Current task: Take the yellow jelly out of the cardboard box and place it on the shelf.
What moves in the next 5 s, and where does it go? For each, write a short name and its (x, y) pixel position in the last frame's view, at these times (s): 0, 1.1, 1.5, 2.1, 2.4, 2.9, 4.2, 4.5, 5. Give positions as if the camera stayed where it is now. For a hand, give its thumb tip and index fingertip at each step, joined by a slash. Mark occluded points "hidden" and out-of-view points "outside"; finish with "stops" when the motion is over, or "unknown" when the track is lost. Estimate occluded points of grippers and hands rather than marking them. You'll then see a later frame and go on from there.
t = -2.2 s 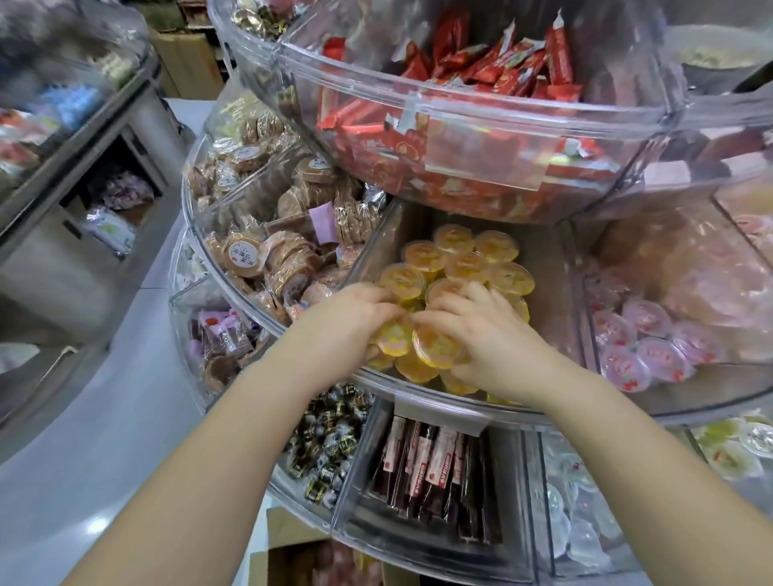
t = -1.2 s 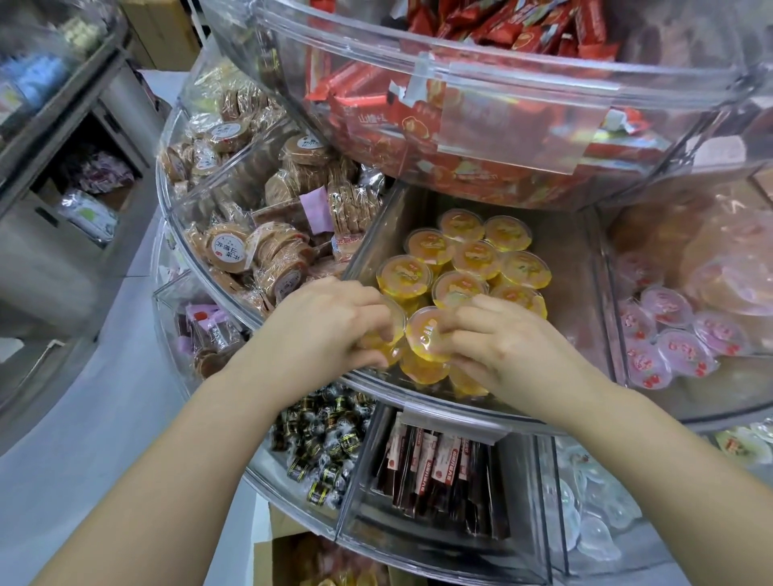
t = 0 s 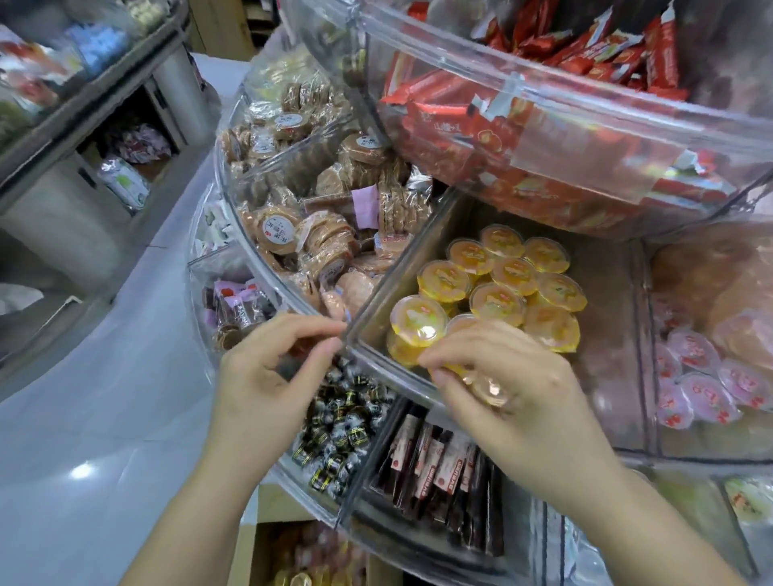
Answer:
yellow jelly cup: hidden outside (261, 575) (127, 581) (374, 489) (508, 353) (516, 362) stops
yellow jelly cup: hidden hidden (296, 565) (212, 566) (501, 505) (576, 372) (569, 381) stops
left hand: (338, 340)/(350, 328) (286, 585)/(280, 576) (271, 565)/(251, 561) outside/(126, 538) (397, 542)/(388, 424) (552, 386)/(544, 313) (518, 405)/(518, 360) (524, 372)/(521, 324) (512, 388)/(529, 359)
right hand: (431, 370)/(416, 365) outside/(293, 578) (286, 583)/(290, 553) outside/(185, 515) (457, 525)/(496, 469) (560, 401)/(563, 343) (580, 423)/(593, 411) (577, 412)/(596, 406) (575, 430)/(583, 400)

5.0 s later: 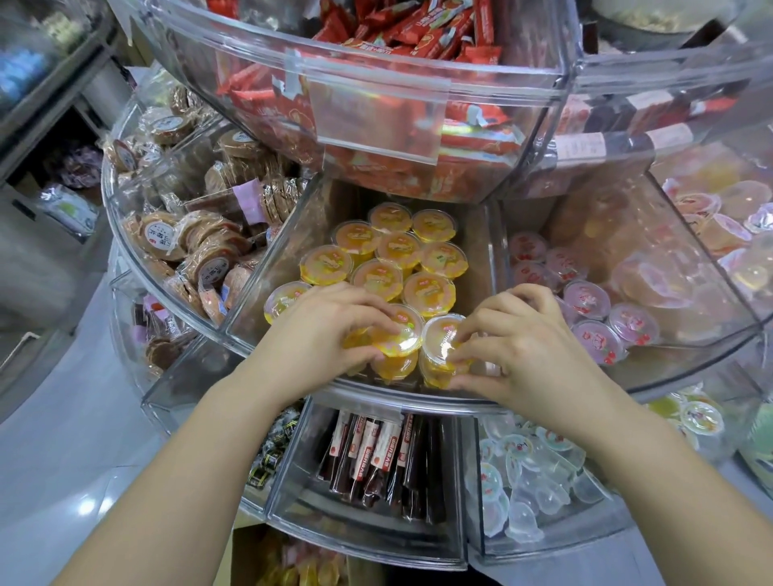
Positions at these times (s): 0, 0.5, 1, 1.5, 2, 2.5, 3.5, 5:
yellow jelly cup: hidden hidden hidden hidden (252, 568) outside (305, 229) (315, 229)
yellow jelly cup: hidden hidden hidden hidden (290, 560) outside (387, 247) (367, 246)
left hand: (389, 359)/(403, 328) (186, 462)/(191, 451) outside outside/(265, 573) (262, 577)/(246, 545) outside/(39, 580) (333, 258)/(305, 185) (150, 479)/(142, 464)
right hand: (450, 389)/(456, 360) (254, 489)/(253, 485) outside (302, 581)/(295, 581) (288, 582)/(288, 553) outside/(106, 573) (381, 280)/(364, 204) (135, 531)/(110, 523)

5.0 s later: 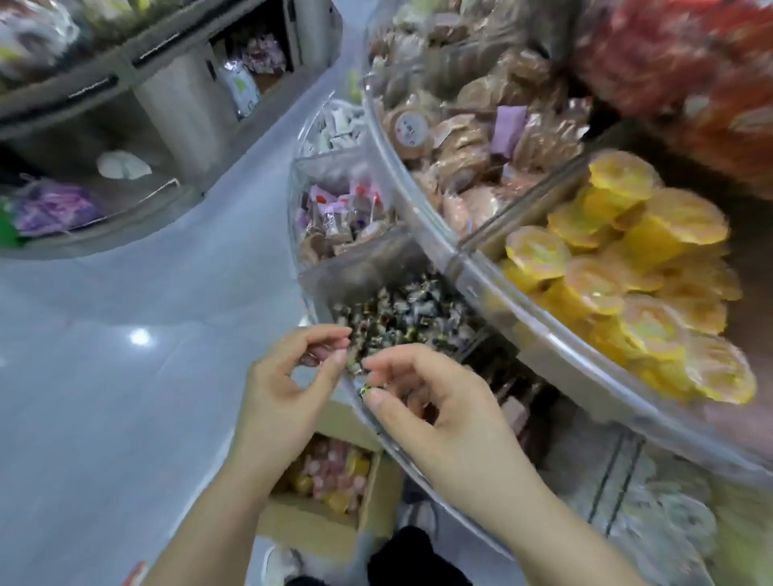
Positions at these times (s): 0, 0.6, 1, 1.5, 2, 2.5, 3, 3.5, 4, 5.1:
yellow jelly cup: hidden hidden hidden (304, 491) (302, 496) (280, 460) (277, 443) (692, 251) (681, 220) (593, 201)
yellow jelly cup: hidden (336, 467) (336, 471) (335, 475) (336, 475) (303, 473) (349, 470) outside (764, 273) (767, 268)
left hand: (346, 353)/(357, 337) (301, 494)/(300, 481) (307, 483)/(299, 464) (301, 497)/(300, 483) (303, 502)/(300, 489) (285, 463)/(294, 446) (319, 489)/(315, 420) (739, 341)/(710, 221) (709, 282)/(684, 187) (599, 253)/(599, 170)
right hand: (363, 397)/(354, 378) (335, 501)/(339, 498) (343, 467)/(343, 459) (338, 482)/(335, 468) (333, 483)/(334, 465) (291, 479)/(292, 452) (312, 474)/(339, 401) (750, 375)/outside (701, 296)/(749, 225) (748, 289)/outside

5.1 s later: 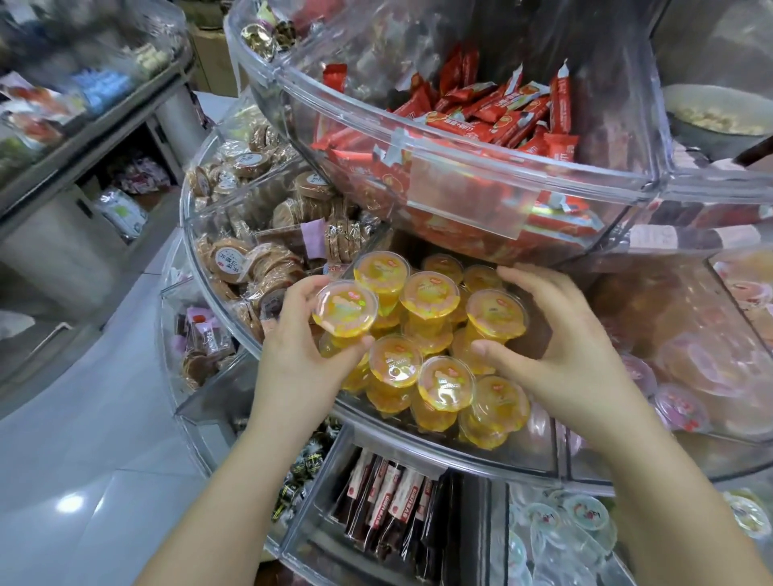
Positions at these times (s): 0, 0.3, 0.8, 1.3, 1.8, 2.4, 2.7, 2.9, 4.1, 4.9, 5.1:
yellow jelly cup: hidden hidden hidden hidden outside outside outside outside (354, 371) (386, 338) (402, 328)
yellow jelly cup: outside outside outside outside outside outside outside outside (487, 375) (459, 351) (464, 354)
left hand: (374, 341)/(341, 284) (370, 345)/(342, 278) (344, 353)/(308, 280) outside outside outside outside outside (414, 405)/(376, 309) (441, 378)/(427, 294) (423, 367)/(423, 290)
right hand: (471, 346)/(487, 266) (456, 348)/(466, 299) (446, 357)/(455, 315) outside outside outside outside outside (446, 415)/(468, 332) (440, 378)/(452, 329) (443, 383)/(460, 334)

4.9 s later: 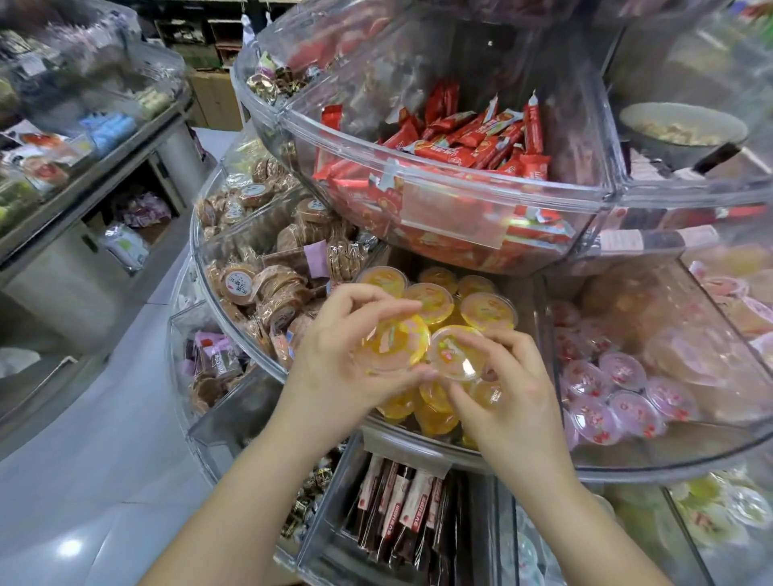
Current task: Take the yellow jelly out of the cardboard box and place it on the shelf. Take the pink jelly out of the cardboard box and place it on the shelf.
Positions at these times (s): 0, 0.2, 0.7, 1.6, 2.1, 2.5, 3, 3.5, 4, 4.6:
yellow jelly cup: (390, 342) (404, 334) (405, 343) (404, 338) (403, 351) (408, 358) (402, 339) stops
left hand: (442, 376)/(424, 301) (425, 369)/(421, 299) (403, 369)/(415, 345) (400, 366)/(411, 333) (433, 377)/(430, 340) (435, 370)/(439, 353) (359, 357)/(362, 335) outside outside outside
right hand: (442, 380)/(449, 334) (445, 385)/(458, 338) (456, 384)/(464, 340) (444, 390)/(458, 358) (456, 390)/(463, 344) (468, 375)/(467, 359) (455, 385)/(454, 359) outside outside outside

